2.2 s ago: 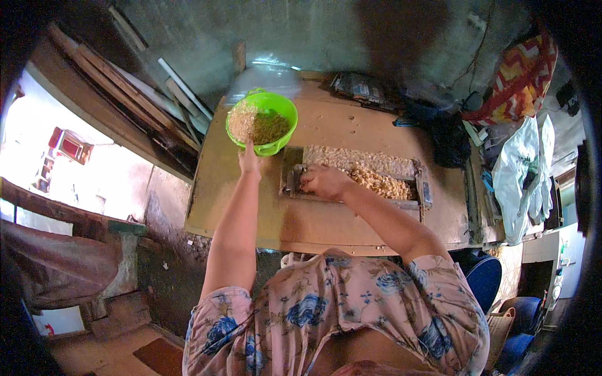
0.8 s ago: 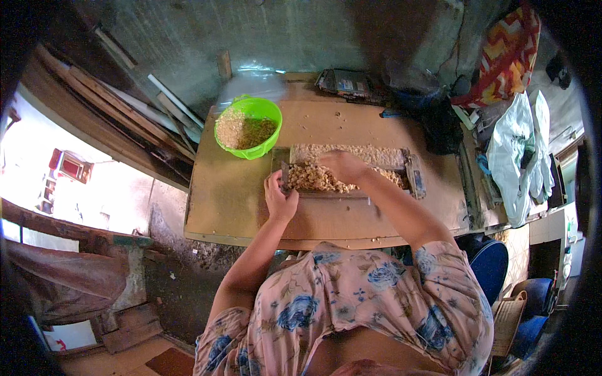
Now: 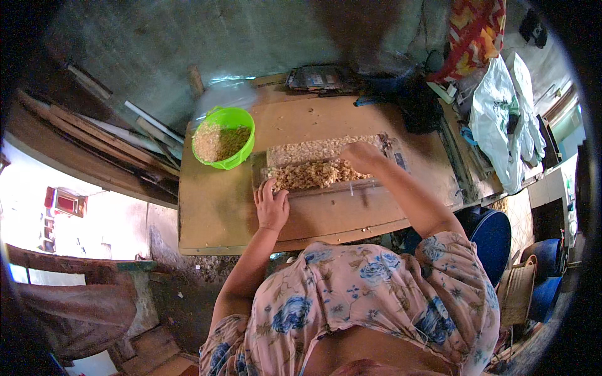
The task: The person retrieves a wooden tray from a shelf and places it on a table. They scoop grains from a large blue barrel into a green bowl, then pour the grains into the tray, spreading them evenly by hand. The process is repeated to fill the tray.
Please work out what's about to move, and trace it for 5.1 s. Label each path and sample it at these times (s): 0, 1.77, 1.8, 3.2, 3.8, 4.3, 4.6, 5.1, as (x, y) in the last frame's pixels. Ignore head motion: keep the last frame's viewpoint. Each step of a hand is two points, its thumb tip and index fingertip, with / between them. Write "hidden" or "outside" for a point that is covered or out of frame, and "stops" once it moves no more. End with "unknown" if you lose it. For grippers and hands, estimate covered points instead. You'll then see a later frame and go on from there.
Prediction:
left hand: (284, 197)/(284, 193) (306, 195)/(306, 192) (307, 195)/(307, 191) (320, 190)/(323, 184) (340, 189)/(342, 184) (348, 188)/(349, 186) stops
right hand: (350, 162)/(340, 159) (312, 180)/(308, 172) (317, 179)/(313, 172) (334, 178)/(327, 172) (376, 156)/(372, 154) (395, 173)/(398, 165) (396, 169)/(398, 161) (383, 162)/(374, 157)

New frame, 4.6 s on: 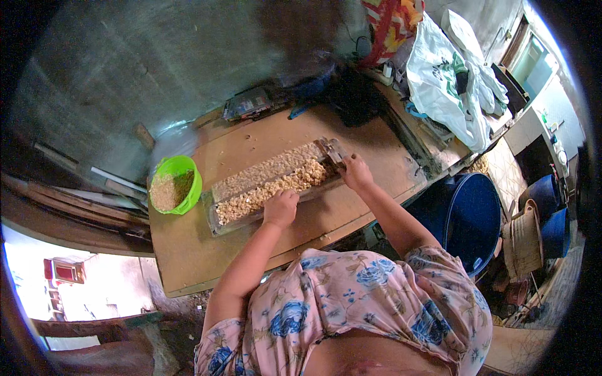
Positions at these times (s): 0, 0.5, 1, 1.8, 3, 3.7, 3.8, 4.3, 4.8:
green plastic bowl: (176, 185) (176, 185) (176, 185) (176, 185) (183, 182) (234, 140) (240, 136) (249, 126) (236, 130)
left hand: (294, 203)/(295, 201) (294, 204)/(294, 204) (295, 204)/(294, 204) (294, 205)/(295, 202) (181, 195)/(183, 191) (219, 166)/(220, 157) (231, 159)/(232, 151) (238, 146)/(235, 142) (231, 143)/(228, 142)
right hand: (340, 168)/(340, 160) (325, 165)/(315, 163) (320, 175)/(309, 173) (330, 176)/(319, 174) (219, 167)/(214, 158) (250, 164)/(252, 158) (263, 155)/(264, 150) (336, 161)/(334, 158) (334, 169)/(332, 168)

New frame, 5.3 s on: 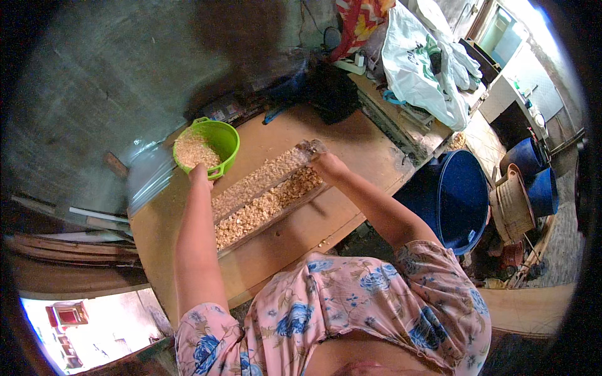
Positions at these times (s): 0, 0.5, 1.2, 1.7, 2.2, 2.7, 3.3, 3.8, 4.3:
knife: (348, 187) (348, 187) (348, 187) (348, 187) (346, 199) (302, 221) (241, 264) (245, 271) (355, 165)
left hand: (202, 164)/(201, 164) (200, 161)/(201, 161) (271, 220)/(270, 211) (278, 228)/(278, 227) (285, 224)/(286, 221) (233, 224)/(225, 215) (210, 233)/(200, 227) (216, 234)/(205, 227) (228, 236)/(207, 229)
right hand: (316, 166)/(311, 163) (328, 175)/(326, 172) (191, 115)/(192, 113) (336, 154)/(343, 151) (344, 195)/(342, 190) (315, 226)/(314, 218) (264, 254)/(262, 243) (277, 254)/(275, 245) (362, 171)/(361, 161)

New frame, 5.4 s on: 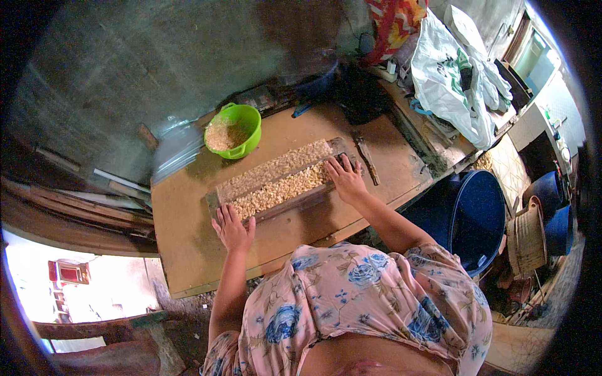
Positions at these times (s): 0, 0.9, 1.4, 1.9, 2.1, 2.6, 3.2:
clear plastic liner sheet: (287, 200) (283, 197) (283, 190) (281, 190) (281, 190) (283, 190) (291, 187)
left hand: (252, 219)/(228, 205) (227, 216)/(226, 215) (227, 216)/(221, 209) (228, 213)/(219, 187) (228, 212)/(223, 191) (238, 211)/(239, 203) (257, 205)/(260, 202)
right hand: (338, 182)/(328, 161) (337, 166)/(336, 160) (338, 163)/(332, 148) (338, 163)/(333, 156) (338, 164)/(337, 160) (335, 169)/(330, 158) (336, 175)/(328, 170)

